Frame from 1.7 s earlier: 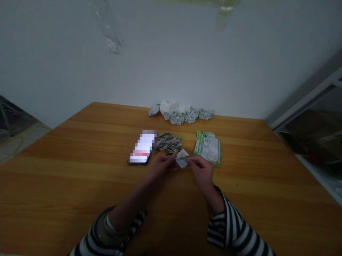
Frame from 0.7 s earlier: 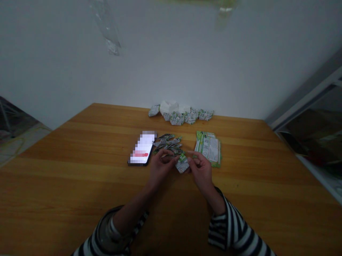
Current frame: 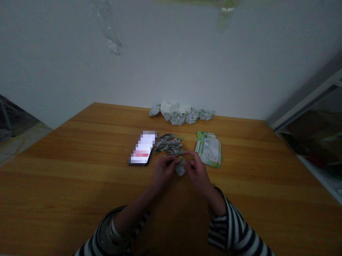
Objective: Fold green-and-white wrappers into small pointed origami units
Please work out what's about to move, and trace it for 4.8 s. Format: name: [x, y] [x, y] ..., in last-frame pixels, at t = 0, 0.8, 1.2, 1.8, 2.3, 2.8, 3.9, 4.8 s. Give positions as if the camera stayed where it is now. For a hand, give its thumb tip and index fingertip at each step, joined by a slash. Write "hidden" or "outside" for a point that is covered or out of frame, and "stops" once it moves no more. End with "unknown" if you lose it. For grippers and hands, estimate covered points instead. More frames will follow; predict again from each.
green-and-white folded wrapper: [181, 167] [177, 160] [185, 158] [183, 158] [184, 159] [189, 159] [179, 161] [182, 162]
left hand: [181, 160]/[180, 165] [176, 154]/[178, 153] [184, 162]/[182, 160] [181, 162]/[182, 160] [182, 159]/[179, 155] [184, 166]/[188, 162] [179, 159]/[178, 159] [180, 162]/[184, 161]
right hand: [184, 163]/[183, 155] [183, 169]/[182, 157] [187, 160]/[187, 164] [187, 162]/[185, 163] [188, 157]/[190, 156] [185, 161]/[183, 156] [186, 163]/[183, 158] [182, 162]/[176, 162]

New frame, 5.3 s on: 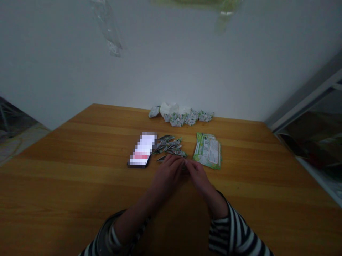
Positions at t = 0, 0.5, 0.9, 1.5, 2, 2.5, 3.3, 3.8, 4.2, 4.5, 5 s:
left hand: [183, 165]/[188, 164] [179, 160]/[183, 157] [183, 164]/[183, 163] [174, 157]/[171, 158] [177, 165]/[179, 167] [184, 175]/[179, 168] [180, 168]/[178, 168] [179, 172]/[177, 174] [171, 161]/[178, 146] [175, 161]/[178, 146] [175, 160]/[178, 147]
right hand: [185, 161]/[179, 166] [187, 160]/[183, 165] [185, 162]/[182, 165] [190, 163]/[188, 163] [185, 168]/[184, 164] [182, 172]/[186, 175] [183, 170]/[182, 163] [186, 169]/[182, 159] [202, 164]/[200, 153] [202, 161]/[198, 155] [205, 156]/[202, 148]

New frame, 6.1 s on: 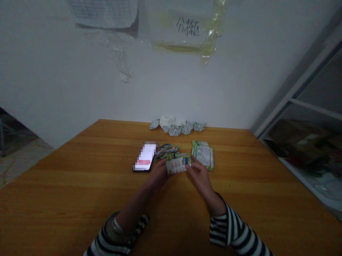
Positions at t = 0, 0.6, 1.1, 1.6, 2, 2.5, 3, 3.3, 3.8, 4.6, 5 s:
green-and-white printed wrapper: [178, 164] [183, 162] [183, 162] [183, 162] [182, 162] [178, 167] [185, 170] [184, 177] [182, 174] [181, 165] [185, 160]
left hand: [176, 161]/[178, 159] [180, 162]/[184, 162] [179, 161]/[183, 161] [178, 160]/[182, 162] [177, 159]/[180, 161] [179, 165]/[180, 165] [177, 163]/[176, 157] [182, 173]/[183, 173] [174, 164]/[176, 165] [176, 160]/[178, 154] [181, 163]/[181, 165]
right hand: [186, 166]/[189, 173] [190, 164]/[195, 174] [189, 165]/[194, 175] [189, 165]/[193, 175] [189, 165]/[190, 166] [188, 173]/[179, 172] [192, 165]/[189, 167] [185, 172]/[182, 174] [188, 167]/[186, 172] [189, 167]/[187, 169] [190, 164]/[191, 168]

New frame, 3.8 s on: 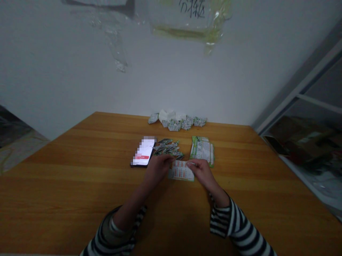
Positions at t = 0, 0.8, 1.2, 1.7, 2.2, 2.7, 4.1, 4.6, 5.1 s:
green-and-white printed wrapper: [181, 171] [180, 161] [185, 157] [183, 158] [182, 159] [181, 157] [182, 159] [188, 155] [186, 157]
left hand: [172, 160]/[175, 161] [174, 156]/[177, 150] [180, 159]/[180, 161] [176, 157]/[176, 153] [176, 157]/[175, 152] [176, 157]/[173, 148] [179, 162]/[179, 169] [185, 164]/[187, 164] [182, 163]/[184, 163]

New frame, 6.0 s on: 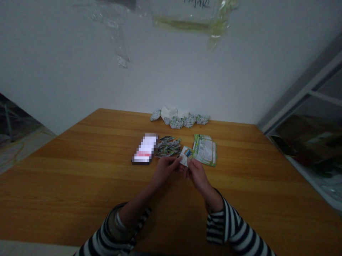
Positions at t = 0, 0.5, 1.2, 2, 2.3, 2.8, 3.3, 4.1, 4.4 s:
green-and-white printed wrapper: [185, 156] [185, 156] [182, 162] [185, 161] [185, 161] [185, 162] [184, 162] [186, 161] [187, 164]
left hand: [183, 158]/[184, 167] [180, 158]/[178, 167] [178, 159]/[179, 165] [181, 165]/[184, 157] [180, 163]/[183, 160] [182, 160]/[185, 156] [180, 156]/[182, 160] [181, 157]/[180, 166] [183, 158]/[181, 167]
right hand: [188, 158]/[186, 168] [184, 161]/[185, 170] [180, 168]/[187, 149] [185, 171]/[185, 155] [184, 171]/[183, 154] [189, 158]/[189, 162] [189, 159]/[188, 162] [187, 158]/[191, 154] [186, 159]/[193, 150]

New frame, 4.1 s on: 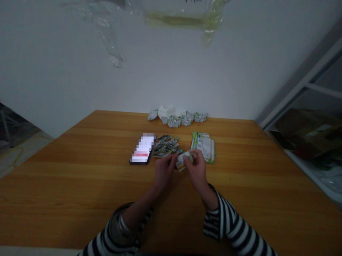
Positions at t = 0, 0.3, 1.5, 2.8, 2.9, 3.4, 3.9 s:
green-and-white printed wrapper: [183, 160] [185, 163] [185, 160] [179, 162] [178, 163] [174, 161] [177, 159]
left hand: [178, 155]/[178, 165] [181, 157]/[180, 166] [182, 159]/[183, 160] [177, 155]/[181, 159] [176, 155]/[180, 159] [175, 152]/[178, 157] unknown
right hand: [185, 156]/[188, 153] [184, 157]/[191, 148] [184, 160]/[187, 147] [185, 163]/[178, 156] [184, 164]/[177, 159] [181, 167]/[171, 159] [185, 160]/[181, 151]

